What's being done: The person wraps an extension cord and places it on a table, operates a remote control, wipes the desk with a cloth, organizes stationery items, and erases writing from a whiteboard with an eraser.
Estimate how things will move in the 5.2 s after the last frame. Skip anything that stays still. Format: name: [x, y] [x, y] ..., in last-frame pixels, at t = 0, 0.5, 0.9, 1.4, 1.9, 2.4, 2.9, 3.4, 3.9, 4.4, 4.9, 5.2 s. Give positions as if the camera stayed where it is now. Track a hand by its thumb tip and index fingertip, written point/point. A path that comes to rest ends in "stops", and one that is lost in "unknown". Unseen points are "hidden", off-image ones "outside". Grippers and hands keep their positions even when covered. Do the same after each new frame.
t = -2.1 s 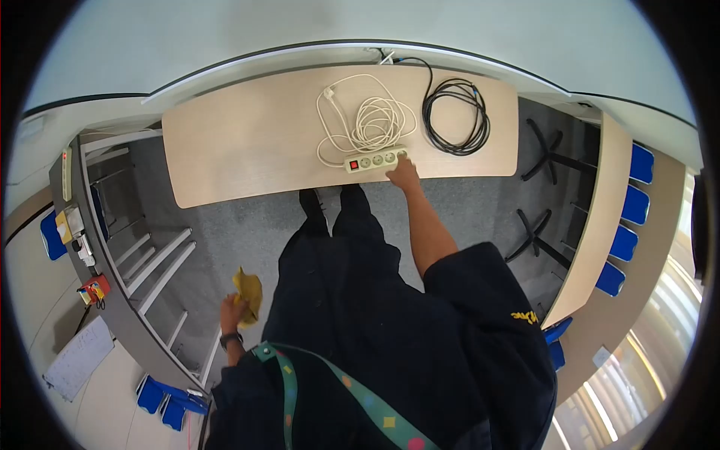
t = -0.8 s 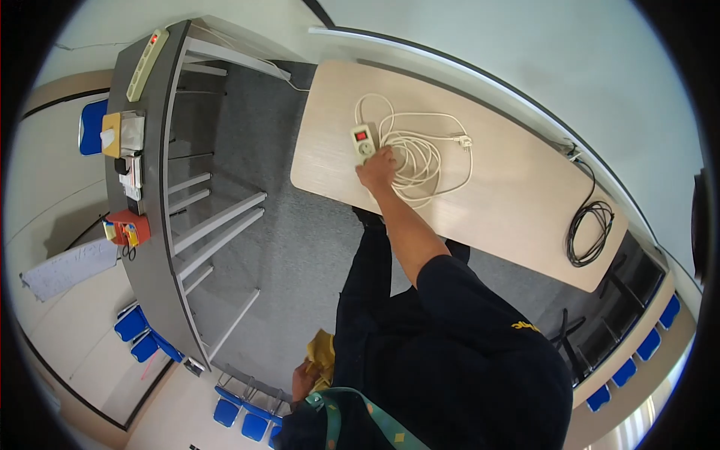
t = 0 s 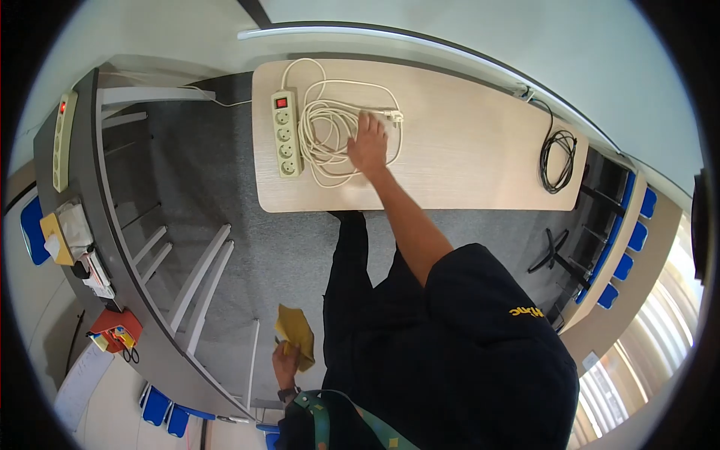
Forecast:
white power strip with extension cord: [317, 133] [365, 133] [634, 263] [632, 288] [525, 279] outside [409, 414] outside outside outside outside outside
yellow cloth: [296, 334] [340, 252] [458, 173] [476, 156] stops
left hand: [296, 345]/[292, 344] [358, 268]/[347, 260] [500, 216]/[501, 190] [539, 244]/[529, 235] [596, 372]/[593, 372] [556, 417]/[561, 414] [446, 378]/[442, 376] outside outside outside outside outside
right hand: [350, 138]/[363, 112] [463, 163]/[464, 165] [613, 288]/[613, 282] [645, 352]/[645, 348] [580, 296]/[579, 294] [558, 424]/[556, 415] [596, 432]/[597, 426] [572, 337]/[573, 332] [468, 435]/[455, 429] outside outside outside

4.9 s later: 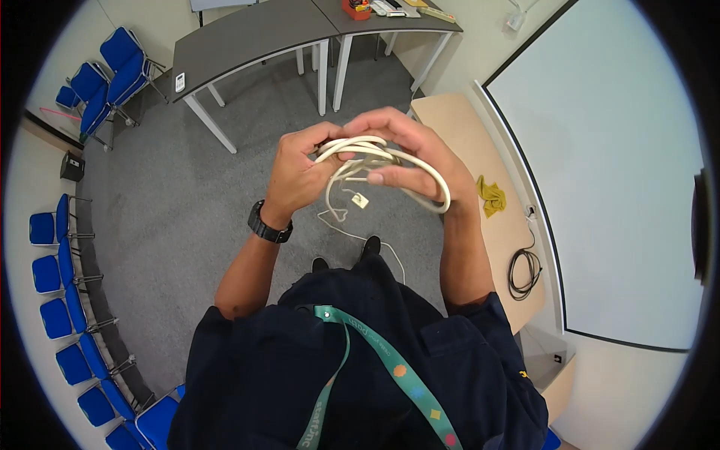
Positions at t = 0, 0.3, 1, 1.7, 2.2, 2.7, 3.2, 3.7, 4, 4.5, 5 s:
white power strip with extension cord: [362, 157] [322, 154] [250, 203] [152, 209] [143, 149] [164, 139] [199, 106] [177, 130] [179, 142] [179, 132] [183, 116]
white remote control: [180, 82] [180, 82] [180, 82] [180, 82] [180, 82] [189, 75] [263, 6] [233, 7] [219, 8] [229, 44] [203, 30]
left hand: [351, 159]/[351, 143] [287, 143]/[287, 141] [208, 197]/[207, 198] [122, 225]/[126, 225] [131, 157]/[130, 163] [152, 146]/[152, 151] [188, 108]/[189, 109] [170, 131]/[171, 132] [171, 148]/[168, 149] [174, 135]/[170, 138] [176, 126]/[174, 129]
right hand: [369, 181]/[354, 136] [383, 147]/[361, 122] [314, 159]/[315, 123] [215, 102]/[212, 94] [177, 72]/[186, 65] [184, 71]/[189, 70] outside outside [214, 2]/[215, 1] [224, 39]/[225, 39] [201, 29]/[199, 25]

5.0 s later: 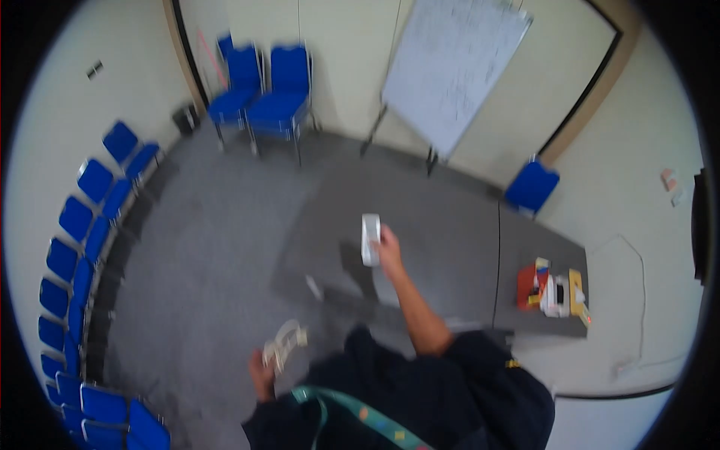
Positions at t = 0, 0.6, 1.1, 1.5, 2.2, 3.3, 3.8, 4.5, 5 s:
white power strip with extension cord: [285, 344] [283, 349] [288, 351] [293, 346] [232, 371] outside outside outside outside
white remote control: [371, 240] [358, 222] [361, 257] [366, 253] stops
left hand: [272, 356]/[268, 353] [273, 356]/[271, 359] [276, 358]/[273, 360] [278, 352]/[274, 352] [226, 361]/[224, 356] outside outside outside [163, 446]/outside
right hand: [370, 242]/[371, 229] [356, 227]/[357, 211] [359, 257]/[365, 251] [332, 286]/[336, 273] [240, 395]/[242, 390] outside unknown

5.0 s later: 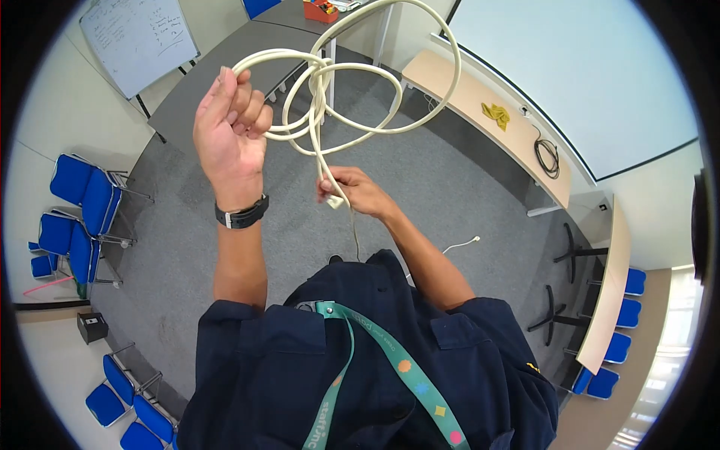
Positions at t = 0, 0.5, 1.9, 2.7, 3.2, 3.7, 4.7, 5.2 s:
white power strip with extension cord: [324, 96] [320, 104] [306, 131] [283, 111] [333, 123] [384, 129] [407, 158] [309, 154]
left hand: [223, 71]/[247, 72] [271, 129]/[291, 136] [303, 132]/[304, 124] [208, 120]/[207, 108] [296, 147]/[292, 134] [379, 134]/[363, 60] [337, 158]/[343, 145] [305, 113]/[312, 96]
right hand: [321, 182]/[317, 188] [342, 146]/[336, 155] [339, 143]/[338, 134] [535, 3]/[543, 13] [603, 36]/outside outside unknown

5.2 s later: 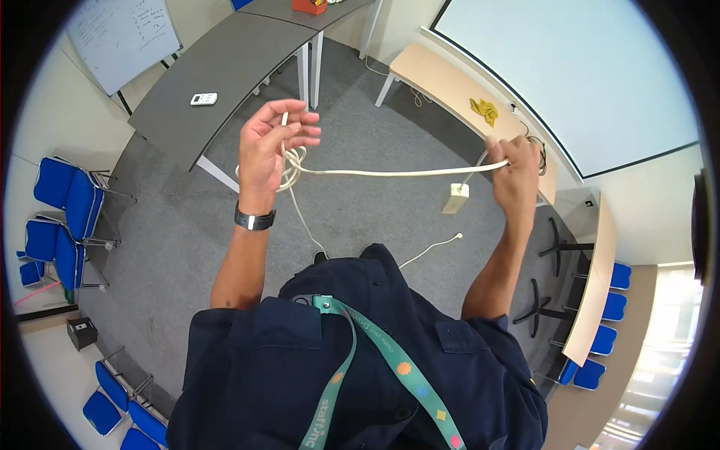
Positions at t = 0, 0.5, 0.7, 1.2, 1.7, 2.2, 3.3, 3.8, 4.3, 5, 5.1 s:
white power strip with extension cord: [298, 169] [366, 173] [337, 170] [320, 157] [333, 158] [358, 144] [361, 163] [386, 114] [296, 123] [359, 162] [355, 163]
left hand: [293, 122]/[301, 103] [404, 133]/[413, 79] [376, 126]/[373, 70] [315, 153]/[309, 128] [327, 155]/[326, 123] [346, 164]/[341, 137] [347, 156]/[342, 156] [365, 74]/[377, 88] [298, 89]/[294, 80] [335, 125]/[343, 120] [337, 133]/[343, 132]
right hand: [487, 137]/[499, 154] [364, 179]/[367, 155] [348, 165]/[349, 169] [345, 157]/[348, 159] [360, 136]/[353, 124] [453, 83]/[432, 92] [539, 130]/[499, 98] [341, 228]/[334, 196] [368, 197]/[366, 189] [399, 197]/[414, 184] [392, 198]/[406, 183]

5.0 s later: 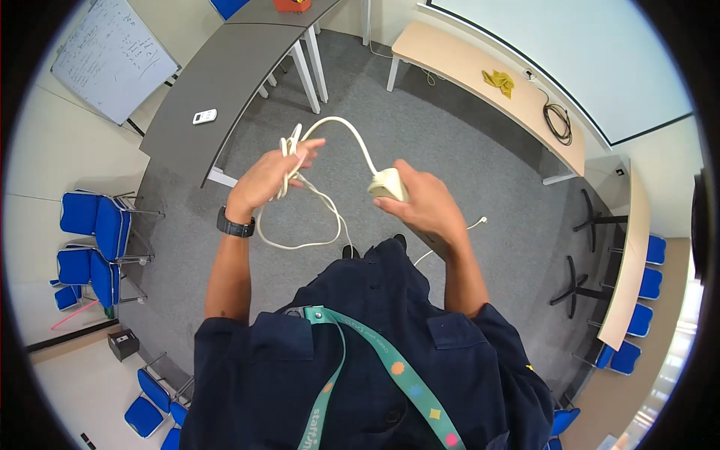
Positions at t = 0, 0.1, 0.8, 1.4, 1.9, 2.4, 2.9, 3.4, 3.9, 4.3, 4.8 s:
white power strip with extension cord: [332, 171] [328, 173] [362, 204] [333, 190] [330, 193] [343, 196] [342, 207] [352, 215] [359, 213] [367, 209] [335, 228]
left hand: [294, 141]/[312, 128] [296, 149]/[314, 140] [266, 197]/[299, 153] [305, 177]/[318, 155] [319, 204]/[331, 175] [330, 217]/[341, 184] [332, 230]/[348, 185] [326, 212]/[324, 205] [345, 203]/[339, 201] [352, 193]/[349, 197] [343, 167]/[343, 162]
right hand: [382, 201]/[400, 183] [375, 203]/[391, 184] [379, 228]/[380, 201] [340, 209]/[348, 184] [324, 214]/[339, 186] [344, 221]/[331, 176] [350, 203]/[342, 183] [357, 211]/[349, 193] [368, 204]/[364, 188] [376, 194]/[374, 197] [356, 214]/[343, 183]

